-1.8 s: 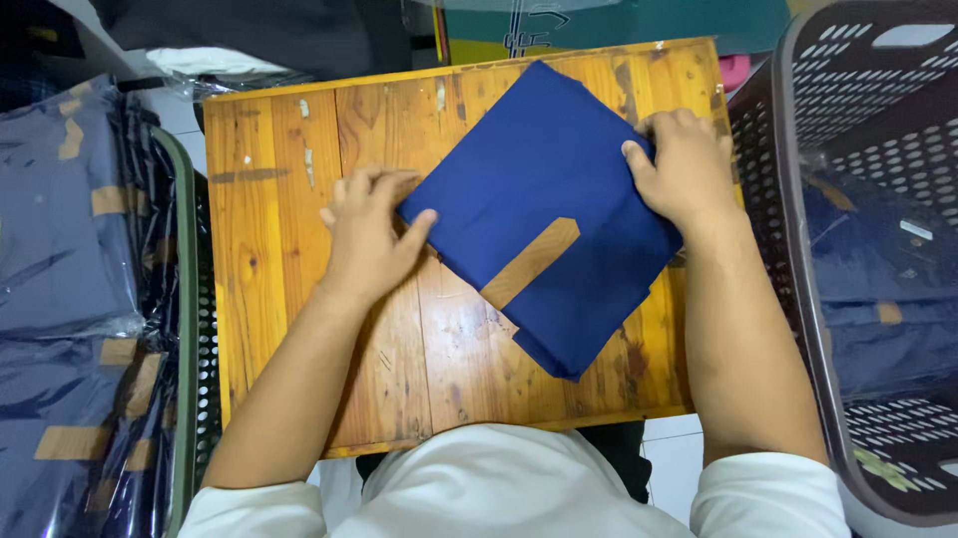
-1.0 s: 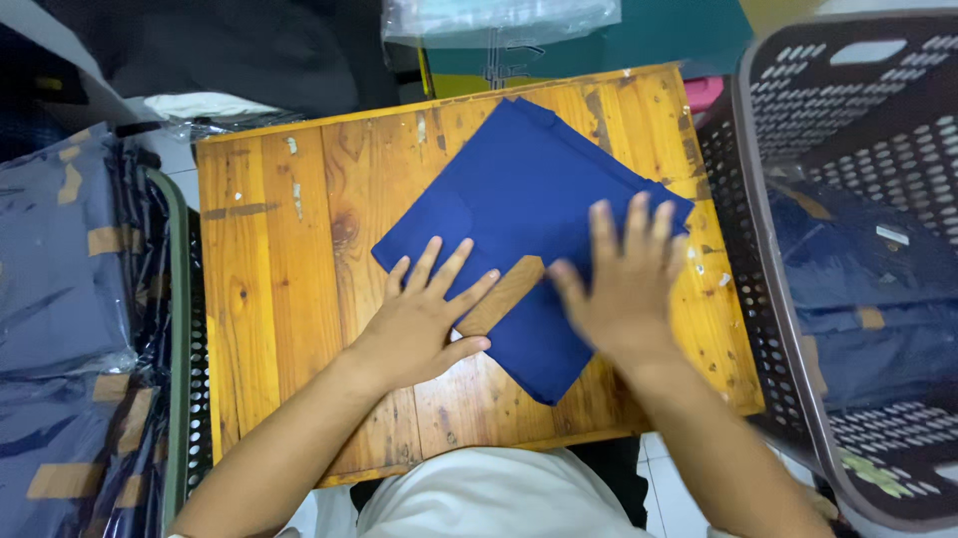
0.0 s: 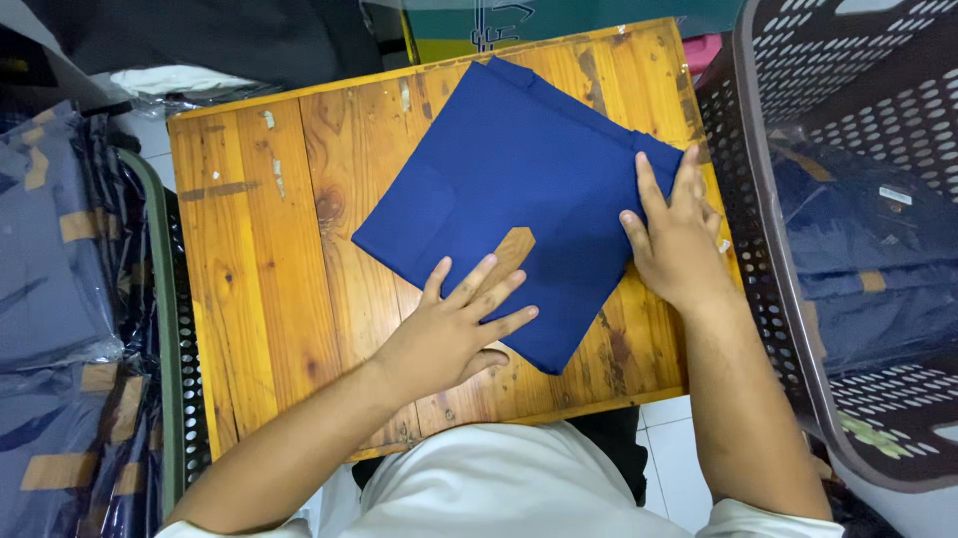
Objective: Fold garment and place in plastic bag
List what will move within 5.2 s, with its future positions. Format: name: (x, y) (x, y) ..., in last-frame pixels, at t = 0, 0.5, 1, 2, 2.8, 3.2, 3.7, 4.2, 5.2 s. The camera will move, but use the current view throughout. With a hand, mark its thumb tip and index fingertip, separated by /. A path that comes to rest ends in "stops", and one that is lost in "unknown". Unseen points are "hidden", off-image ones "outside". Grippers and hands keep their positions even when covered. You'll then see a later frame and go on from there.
navy blue shirt with brown trim: (521, 209) (519, 214) (516, 208) (521, 214) (526, 212) (523, 220) (458, 260) (460, 259) (465, 238)
left hand: (505, 362)/(533, 310) (516, 352)/(535, 330) (518, 320)/(535, 307) (509, 353)/(506, 349) (549, 347)/(556, 292) (412, 291)/(392, 249) (353, 257)/(315, 250) (324, 169)/(334, 173) (326, 179)/(331, 157)
right hand: (625, 214)/(641, 156) (631, 290)/(624, 279) (620, 295)/(620, 265) (632, 272)/(631, 269) (625, 262)/(660, 235) (631, 228)/(642, 201) (545, 165)/(574, 135) (558, 113)/(546, 125) (560, 130)/(551, 122)

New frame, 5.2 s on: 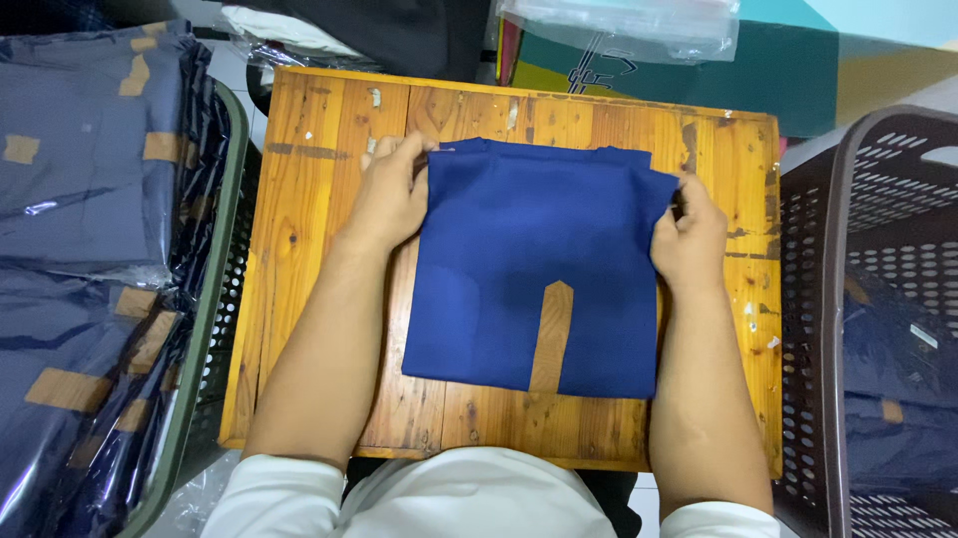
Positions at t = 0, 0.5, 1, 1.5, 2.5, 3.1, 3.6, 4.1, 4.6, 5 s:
navy blue shirt with brown trim: (539, 266) (537, 261) (537, 261) (535, 246) stops
left hand: (422, 171)/(436, 153) (422, 180)/(410, 193) (445, 185)/(435, 195) (447, 154)/(442, 165) (445, 268)/(418, 219) (647, 169)/(646, 147) (649, 132)/(627, 130) (647, 127)/(609, 142) (647, 127)/(614, 133) (644, 132)/(616, 137)
right hand: (660, 191)/(655, 182) (671, 193)/(666, 203) (645, 193)/(640, 195) (640, 207)/(635, 172) (637, 212)/(673, 184) (641, 205)/(655, 192) (643, 227)/(662, 241) (629, 304)/(670, 226) (631, 316)/(678, 262) (619, 349)/(644, 311)

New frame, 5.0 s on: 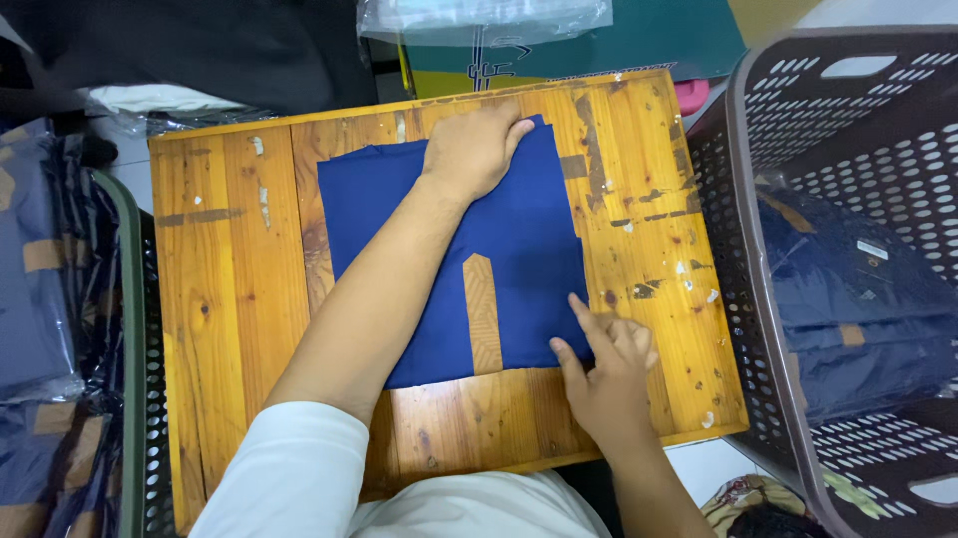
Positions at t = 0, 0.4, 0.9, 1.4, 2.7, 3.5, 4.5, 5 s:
navy blue shirt with brown trim: (461, 253) (466, 278) (472, 285) (469, 285) (471, 284) (471, 284) (471, 280) (460, 273)
left hand: (530, 120)/(509, 130) (530, 145)/(514, 153) (535, 148)/(518, 149) (517, 131)/(507, 144) (443, 301)/(420, 223) (351, 225)/(367, 196) (384, 268)/(366, 225) (287, 251)/(300, 268)
right hand: (554, 344)/(569, 301) (590, 366)/(578, 317) (455, 378)/(475, 296) (450, 390)/(467, 309) (420, 394)/(448, 292) (380, 443)/(357, 431) (450, 417)/(429, 348) (405, 379)/(389, 326)

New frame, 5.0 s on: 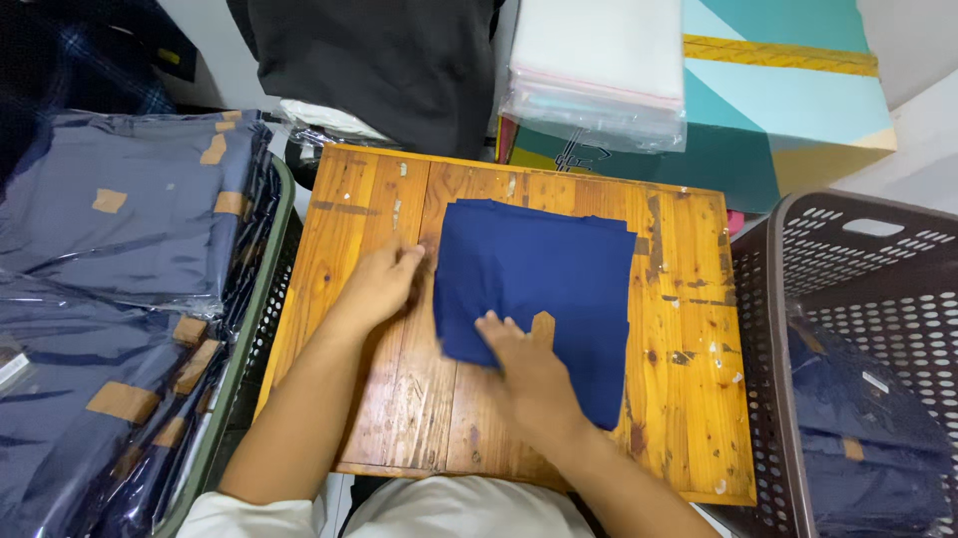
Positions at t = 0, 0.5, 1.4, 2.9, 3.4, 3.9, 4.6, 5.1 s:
navy blue shirt with brown trim: (533, 303) (525, 299) (548, 290) stops
left hand: (417, 247)/(415, 264) (466, 272)/(474, 261) (562, 268)/(563, 241) (424, 287)/(429, 241) (407, 289)/(413, 265) (407, 279)/(413, 250) (490, 307)/(501, 260) (506, 339)/(498, 283)
right hand: (483, 370)/(478, 325) (521, 313)/(523, 278) (673, 242)/(588, 242) (487, 383)/(481, 334) (445, 366)/(449, 335) (443, 384)/(451, 332) (447, 397)/(472, 356) (500, 346)/(516, 296)

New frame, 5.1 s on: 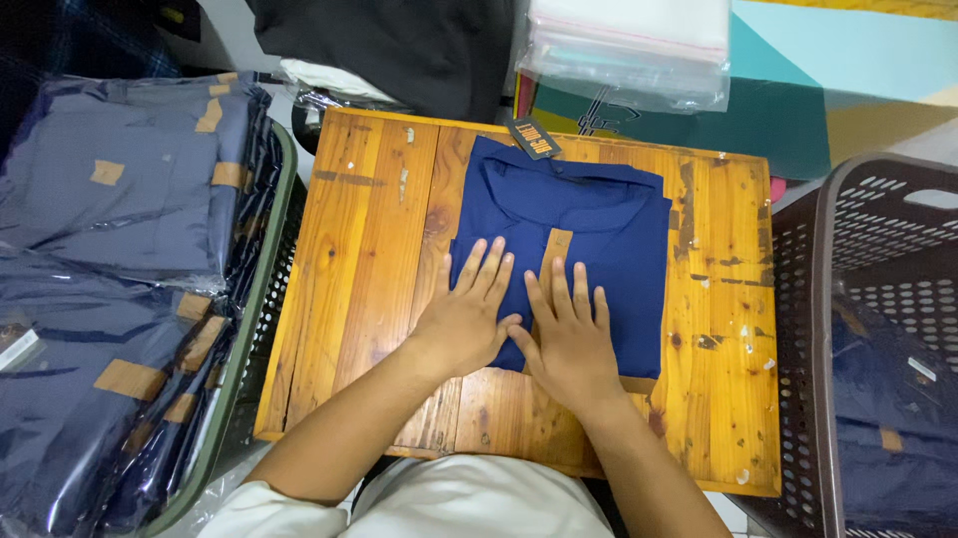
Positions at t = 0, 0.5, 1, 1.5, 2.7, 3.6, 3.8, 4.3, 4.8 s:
left hand: (517, 320)/(509, 261) (502, 297)/(500, 247) (528, 317)/(513, 250) (527, 320)/(513, 252) (525, 319)/(511, 251) (533, 330)/(534, 265) (541, 334)/(546, 272) stops
right hand: (510, 327)/(528, 274) (569, 211)/(572, 196) (534, 152)/(547, 124) (597, 243)/(571, 219) (581, 246)/(595, 252) (560, 255)/(565, 230) (553, 265)/(551, 229) (585, 116)/(601, 107) (596, 96)/(623, 70)

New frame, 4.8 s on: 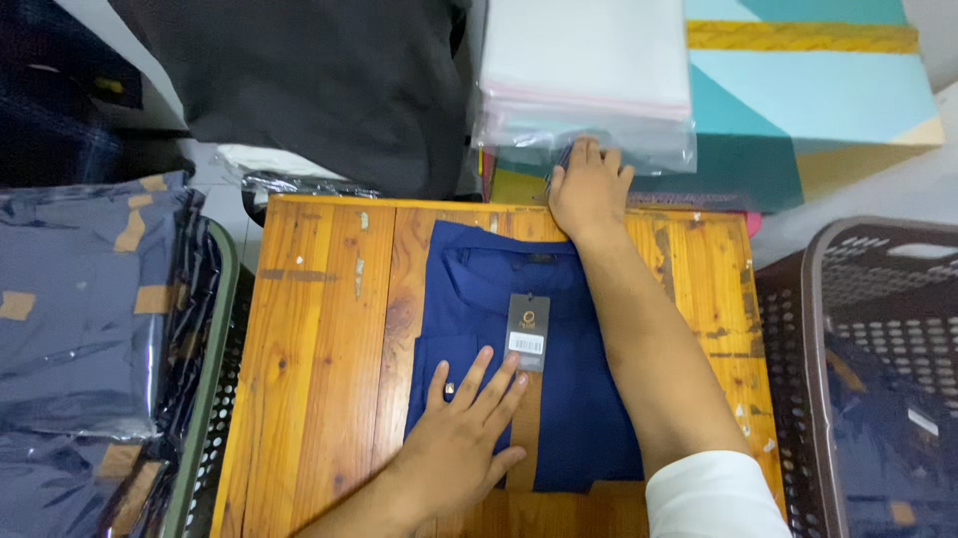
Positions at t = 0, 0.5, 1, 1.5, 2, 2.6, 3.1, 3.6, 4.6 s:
clear plastic bag: hidden hidden (583, 21) (581, 33) (579, 34) (577, 41) (580, 57) (581, 104) (589, 250)
left hand: (524, 454)/(527, 379) (504, 401)/(522, 373) (501, 404)/(522, 372) (526, 442)/(523, 374) (523, 443)/(525, 372) (525, 445)/(525, 373) (524, 447)/(520, 383) (524, 454)/(524, 379) (525, 490)/(548, 441)
right hand: (557, 169)/(583, 139) (582, 128)/(572, 116) (589, 120)/(582, 115) (591, 142)/(592, 142) (569, 135)/(574, 139) (576, 131)/(580, 132) (595, 149)/(600, 137) (597, 194)/(608, 199) (566, 339)/(570, 331)

